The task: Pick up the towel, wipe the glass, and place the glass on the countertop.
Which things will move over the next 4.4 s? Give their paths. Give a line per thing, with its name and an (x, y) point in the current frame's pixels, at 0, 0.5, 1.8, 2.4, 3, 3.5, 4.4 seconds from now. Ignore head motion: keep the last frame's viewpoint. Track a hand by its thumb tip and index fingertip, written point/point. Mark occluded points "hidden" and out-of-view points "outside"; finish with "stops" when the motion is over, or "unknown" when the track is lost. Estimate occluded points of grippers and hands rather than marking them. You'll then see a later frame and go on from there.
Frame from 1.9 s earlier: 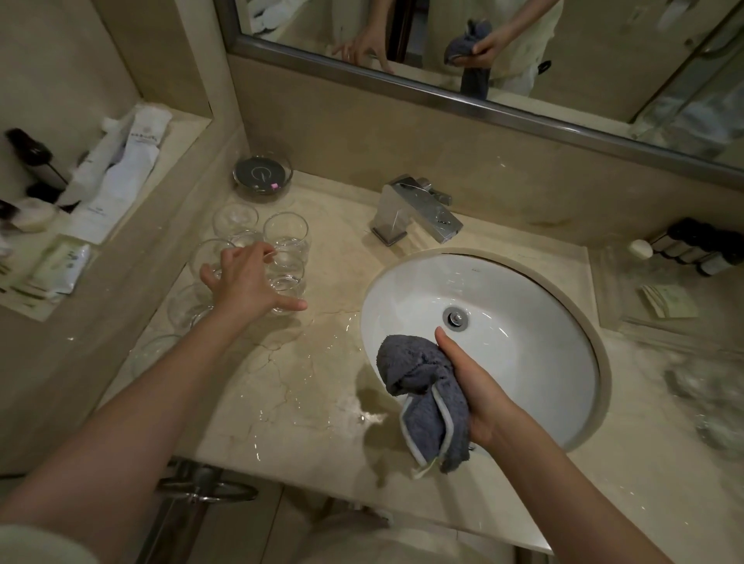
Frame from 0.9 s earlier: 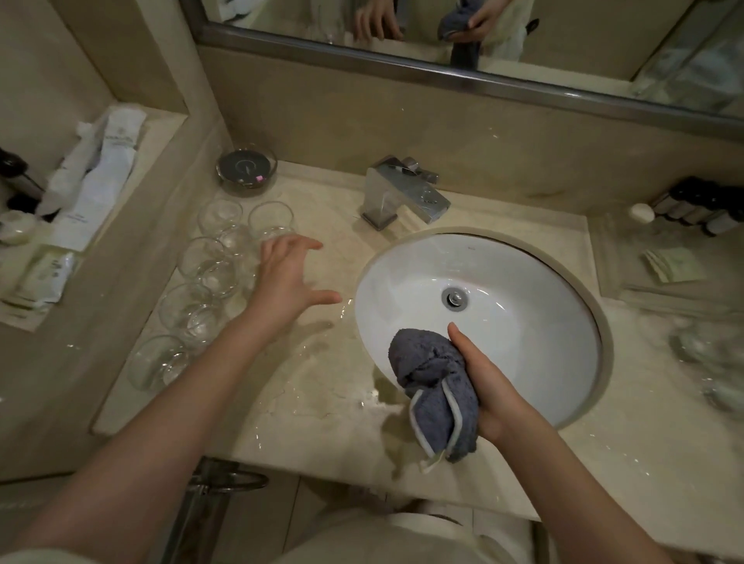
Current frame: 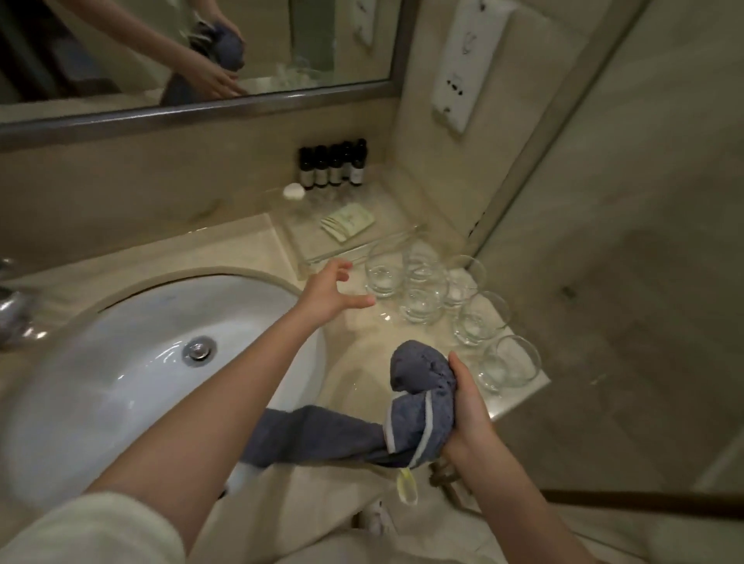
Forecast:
blue-gray towel: (413, 413) (429, 393) (301, 354) (300, 362) (314, 349) stops
clear drinking glass: (385, 270) (386, 268) (254, 345) (263, 338) (262, 345) (268, 344) (277, 335)
left hand: (377, 302)/(352, 266) (400, 291)/(385, 246) (225, 313)/(277, 320) (292, 309)/(248, 302) (261, 321)/(256, 313) (261, 288)/(253, 314) (234, 298)/(260, 309)
right hand: (450, 354)/(413, 365) (456, 337)/(423, 353) (303, 305)/(304, 271) (304, 317)/(312, 268) (325, 306)/(327, 259) (332, 307)/(333, 263) (342, 296)/(334, 268)

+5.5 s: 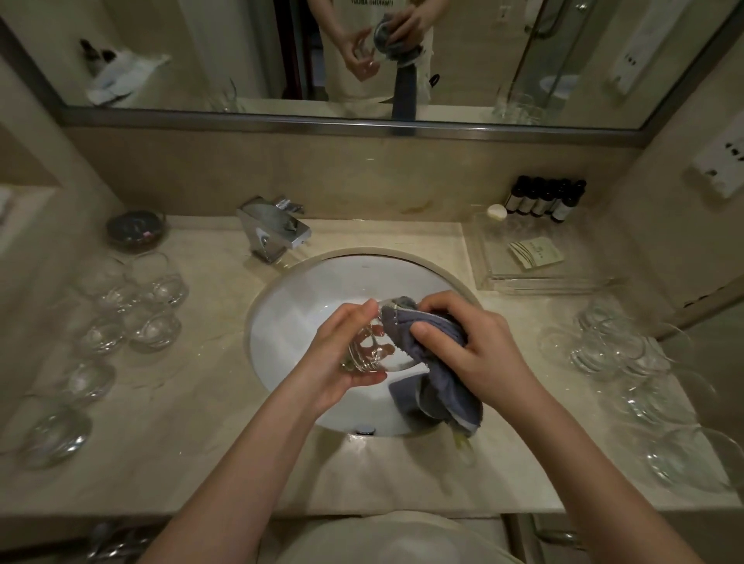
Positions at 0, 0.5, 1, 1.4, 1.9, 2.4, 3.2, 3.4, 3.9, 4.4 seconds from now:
blue-gray towel: (442, 366) (416, 396) (401, 414) (372, 410) (332, 409) (315, 416) (276, 420) (274, 423) (263, 437) (241, 462)
clear drinking glass: (378, 341) (376, 346) (385, 351) (365, 349) (303, 353) (269, 378) (256, 368) (244, 373) (207, 412) (173, 443)
left hand: (377, 306)/(382, 316) (398, 317)/(379, 318) (411, 345)/(385, 320) (372, 294)/(354, 325) (305, 292)/(310, 333) (258, 362)/(259, 345) (238, 297)/(252, 328) (240, 334)/(239, 329) (208, 347)/(246, 382) (167, 439)/(209, 421)
right hand: (417, 322)/(415, 315) (372, 352)/(361, 349) (376, 405)/(359, 366) (354, 383)/(348, 348) (324, 324)/(298, 348) (291, 335)/(273, 374) (294, 341)/(251, 363) (285, 338)/(245, 371) (230, 361)/(220, 389) (215, 399)/(195, 429)

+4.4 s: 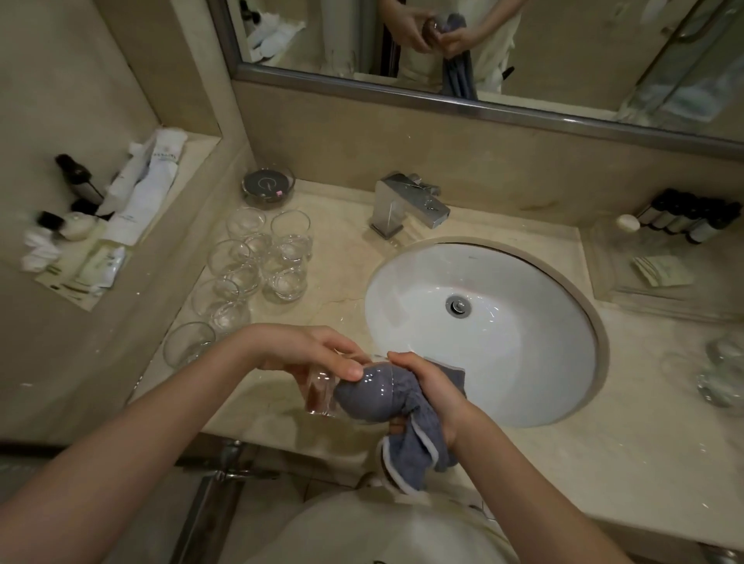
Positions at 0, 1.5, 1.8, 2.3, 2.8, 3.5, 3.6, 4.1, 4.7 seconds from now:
blue-gray towel: (409, 419) (446, 420) (444, 419) (445, 421) (450, 412) (614, 441) (645, 450) outside outside
clear drinking glass: (351, 390) (272, 309) (271, 307) (271, 307) (269, 317) stops
clear drinking glass: (723, 386) (723, 386) (723, 386) (723, 386) (723, 386) (723, 386) (723, 386) (713, 377) (684, 368)
left hand: (363, 384)/(371, 376) (303, 335)/(261, 286) (300, 332)/(258, 286) (298, 330)/(254, 286) (312, 317)/(264, 266) (574, 314)/(549, 272) (622, 329)/(594, 285) outside outside/(735, 347)
right hand: (383, 357)/(369, 380) (443, 363)/(419, 371) (443, 363)/(415, 373) (447, 362)/(418, 374) (455, 356)/(425, 370) (681, 420)/(632, 402) (721, 433)/(662, 410) outside outside

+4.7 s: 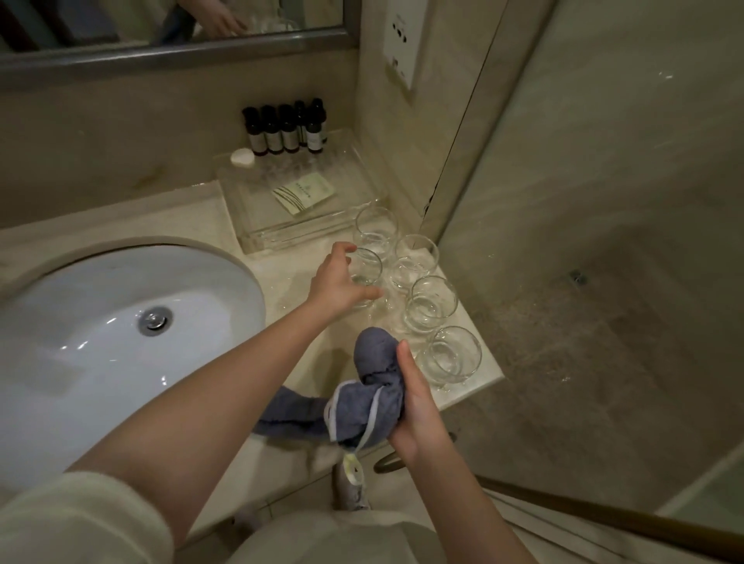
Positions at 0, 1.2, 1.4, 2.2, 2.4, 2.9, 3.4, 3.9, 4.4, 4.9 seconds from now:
blue-gray towel: (366, 395) (192, 308) (177, 316) (31, 349) outside outside outside outside (34, 443) outside
clear drinking glass: (362, 274) (202, 304) (169, 305) (64, 324) (21, 339) outside outside outside (26, 419) (32, 388)
left hand: (385, 289)/(355, 245) (139, 256)/(172, 246) (94, 260)/(125, 238) outside outside outside outside outside outside outside
right hand: (391, 335)/(365, 345) (174, 259)/(179, 204) (166, 259)/(171, 212) (25, 273)/(59, 247) outside/(3, 249) outside outside outside (62, 366)/(37, 363) outside

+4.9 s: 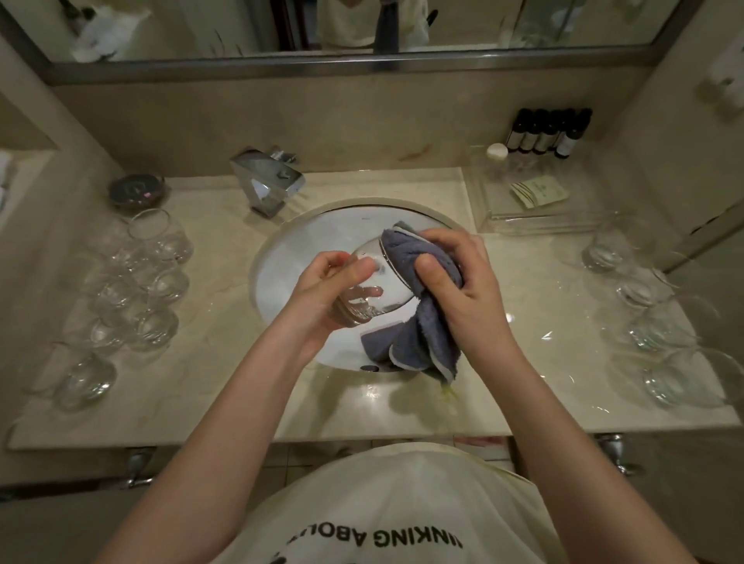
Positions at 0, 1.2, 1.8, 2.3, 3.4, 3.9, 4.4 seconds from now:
blue-gray towel: (423, 308) (385, 334) (377, 331) (370, 340) (363, 345) (339, 336) (322, 344)
clear drinking glass: (377, 281) (361, 281) (363, 287) (359, 292) (345, 303) (318, 294) (302, 310)
left hand: (371, 260)/(361, 257) (376, 256)/(358, 251) (352, 228)/(357, 266) (348, 239)/(348, 275) (351, 257)/(334, 280) (325, 245)/(309, 267) (290, 253)/(295, 294)
right hand: (418, 256)/(416, 234) (343, 323)/(343, 275) (345, 322)/(344, 291) (342, 335)/(339, 294) (354, 270)/(336, 307) (333, 266)/(307, 292) (283, 334)/(279, 308)

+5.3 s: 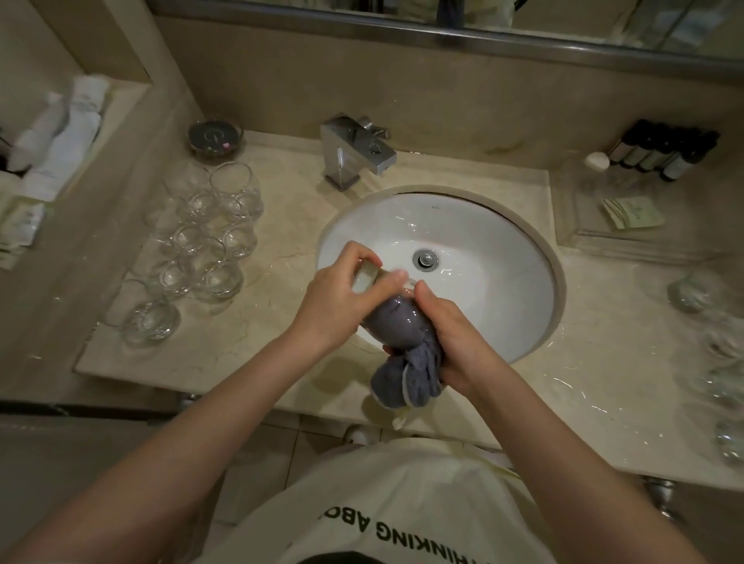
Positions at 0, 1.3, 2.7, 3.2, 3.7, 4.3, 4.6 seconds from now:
blue-gray towel: (408, 352) (399, 363) (372, 349) (353, 345) (364, 356) stops
clear drinking glass: (388, 307) (368, 325) (271, 328) (248, 336) (198, 323) (191, 314) (189, 315)
left hand: (410, 267)/(384, 270) (382, 282)/(364, 303) (273, 334)/(285, 305) (288, 367)/(253, 298) (245, 331)/(182, 300) (239, 320)/(169, 297) (239, 322)/(169, 296)
right hand: (405, 286)/(378, 301) (382, 311)/(359, 318) (353, 297)/(342, 307) (342, 292)/(332, 303) (355, 302)/(346, 317) (355, 304)/(347, 315) (356, 308)/(349, 319)

